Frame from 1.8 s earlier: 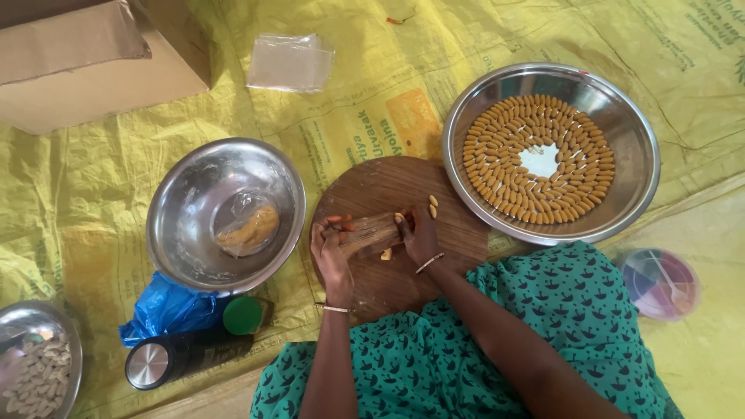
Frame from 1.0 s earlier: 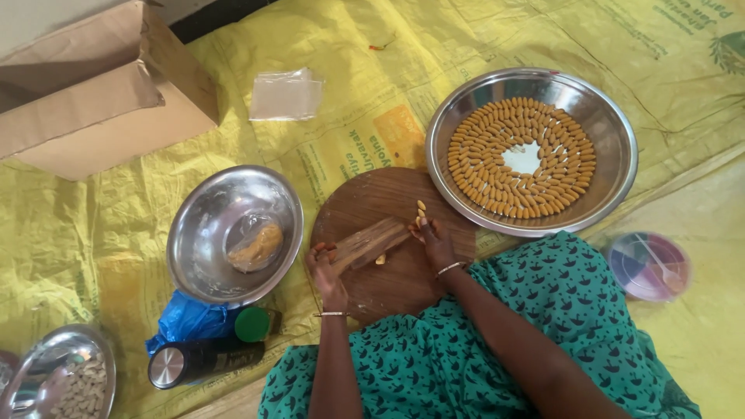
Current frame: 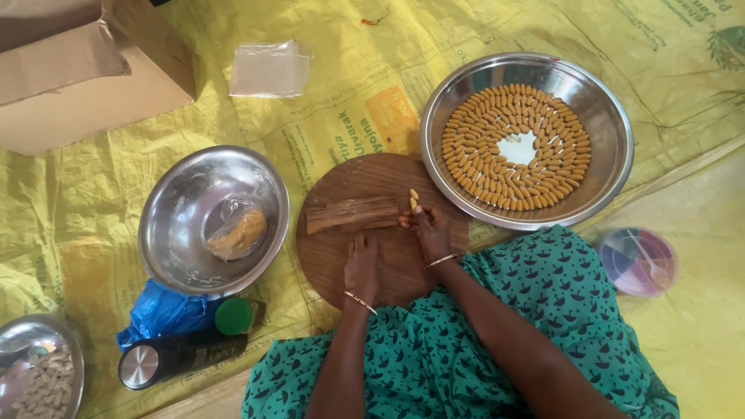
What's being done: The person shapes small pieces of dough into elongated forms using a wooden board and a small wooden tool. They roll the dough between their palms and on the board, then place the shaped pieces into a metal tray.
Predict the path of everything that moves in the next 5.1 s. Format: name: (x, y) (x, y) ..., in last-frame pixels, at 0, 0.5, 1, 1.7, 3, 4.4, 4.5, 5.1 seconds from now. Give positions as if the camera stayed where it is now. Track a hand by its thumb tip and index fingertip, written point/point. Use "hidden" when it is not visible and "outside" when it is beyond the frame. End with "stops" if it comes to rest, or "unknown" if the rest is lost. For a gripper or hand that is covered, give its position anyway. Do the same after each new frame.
small yellow dough lump: (358, 236) (350, 228) (363, 220) (369, 217) (398, 201) (407, 189) (406, 188) (404, 195)
left hand: (379, 258)/(375, 238) (353, 232)/(358, 226) (367, 226)/(366, 218) (371, 227)/(370, 225) (368, 225)/(367, 223) (373, 230)/(375, 225) stops
right hand: (418, 204)/(412, 205) (408, 203)/(411, 195) (384, 218)/(380, 205) (376, 227)/(376, 222) (399, 207)/(396, 207) (421, 194)/(411, 186) (418, 192)/(408, 184) (410, 192)/(405, 208)

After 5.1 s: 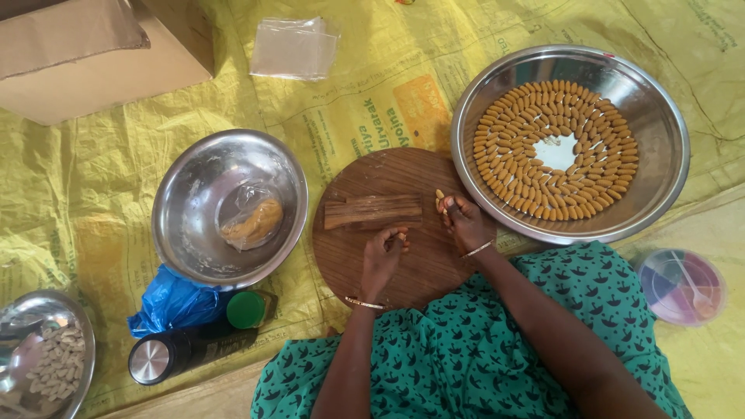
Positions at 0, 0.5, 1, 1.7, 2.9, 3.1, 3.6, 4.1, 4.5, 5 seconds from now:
small yellow dough lump: (447, 203) (426, 216) (431, 215) hidden (415, 230) (416, 231) (419, 239) hidden hidden hidden
left hand: (403, 235)/(405, 228) (404, 237)/(407, 230) (408, 238)/(413, 232) (425, 240)/(413, 225) (407, 238)/(410, 222) (411, 236)/(418, 222) (422, 243)/(418, 233) (416, 255)/(416, 239) (472, 254)/(460, 223) (474, 241)/(452, 207)
right hand: (447, 195)/(438, 211) (425, 217)/(420, 211) (428, 213)/(423, 219) (421, 221)/(417, 232) (416, 227)/(409, 242) (419, 223)/(414, 235) (429, 227)/(430, 256) (461, 216)/(434, 235) (479, 196)/(435, 199) (486, 202)/(443, 198)

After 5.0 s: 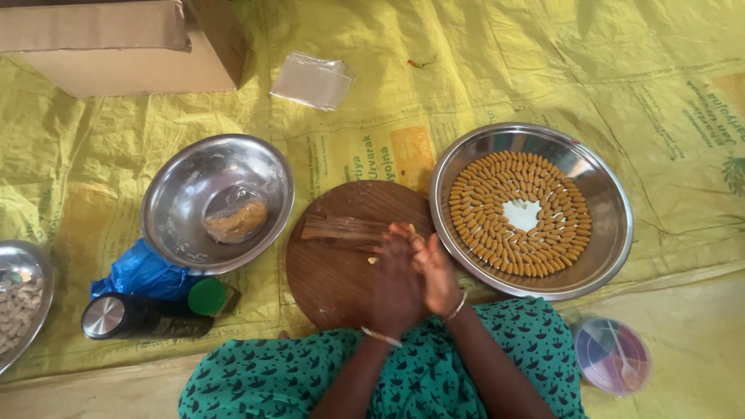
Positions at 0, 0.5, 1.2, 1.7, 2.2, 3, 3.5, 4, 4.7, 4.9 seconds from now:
small yellow dough lump: hidden hidden hidden hidden hidden hidden (368, 254) (376, 249) (421, 239) (416, 237)
left hand: (416, 264)/(402, 232) (438, 285)/(428, 249) (454, 262)/(441, 224) (454, 255)/(442, 215) (410, 247)/(393, 215) (374, 273)/(376, 252) (365, 252)/(366, 249) (376, 251)/(376, 244) (384, 254)/(387, 242) (384, 255)/(387, 243)
right hand: (434, 234)/(402, 227) (460, 239)/(420, 222) (445, 248)/(397, 228) (435, 248)/(391, 232) (410, 260)/(382, 257) (399, 251)/(397, 242) (411, 254)/(404, 238) (386, 253)/(383, 241) (418, 228)/(409, 234) (411, 230)/(401, 235)

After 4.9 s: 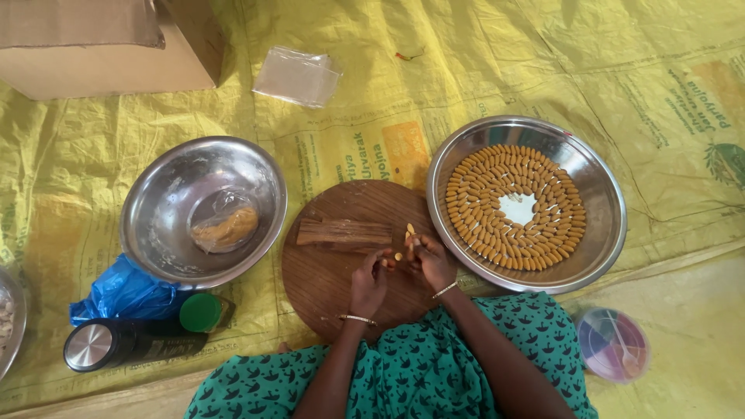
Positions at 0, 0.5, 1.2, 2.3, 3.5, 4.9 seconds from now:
small yellow dough lump: (417, 242) (407, 248) (402, 247) (412, 245) (388, 257) (384, 255)
right hand: (412, 235)/(401, 240) (404, 246)/(399, 242) (401, 247)/(396, 240) (411, 243)/(404, 237) (397, 255)/(389, 259) (394, 256)/(386, 251)

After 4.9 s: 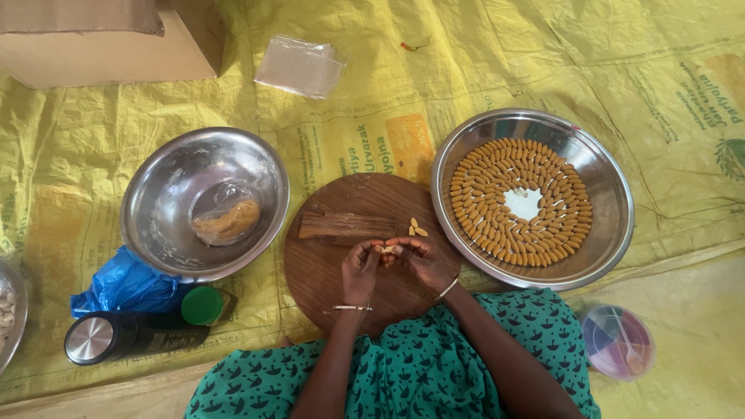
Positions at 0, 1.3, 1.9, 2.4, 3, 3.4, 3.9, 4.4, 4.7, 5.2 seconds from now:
small yellow dough lump: (387, 249) (430, 235) (429, 235) (416, 236) hidden hidden hidden hidden hidden (420, 233)
left hand: (379, 250)/(381, 244) (364, 269)/(347, 255) (366, 257)/(359, 253) (384, 252)/(378, 249) (410, 245)/(406, 235) (446, 237)/(418, 209) (465, 258)/(452, 220) (458, 228)/(445, 189) (446, 204)/(413, 179) (318, 262)/(330, 218)
right hand: (397, 250)/(389, 245) (418, 232)/(418, 227) (416, 233)/(415, 229) (417, 231)/(407, 231) (436, 222)/(416, 230) (468, 226)/(421, 220) (468, 215)/(424, 199) (457, 218)/(408, 205) (448, 211)/(407, 202) (422, 229)/(412, 227)

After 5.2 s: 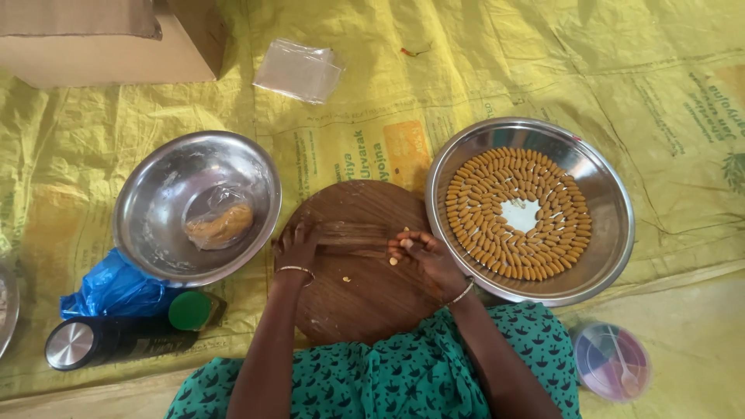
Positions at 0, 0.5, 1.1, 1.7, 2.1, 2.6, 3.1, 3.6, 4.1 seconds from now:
small ridged wooden tool: (341, 237) (328, 250) (307, 249) (309, 252) (308, 253) (308, 255) stops
small yellow dough lump: (406, 243) (428, 282) (325, 243) (320, 251) (314, 252) (316, 252) (323, 249) (329, 249) (340, 250)
left hand: (305, 268)/(318, 224) (321, 272)/(299, 228) (297, 254)/(282, 223) (298, 246)/(300, 221) (298, 247)/(301, 222) (298, 249)/(300, 225) stops
right hand: (408, 240)/(398, 236) (423, 281)/(424, 289) (327, 244)/(325, 241) (318, 252)/(320, 249) (312, 250)/(315, 250) (315, 252)/(324, 247) (321, 250)/(330, 244) (328, 244)/(341, 239) (340, 243)/(349, 242)

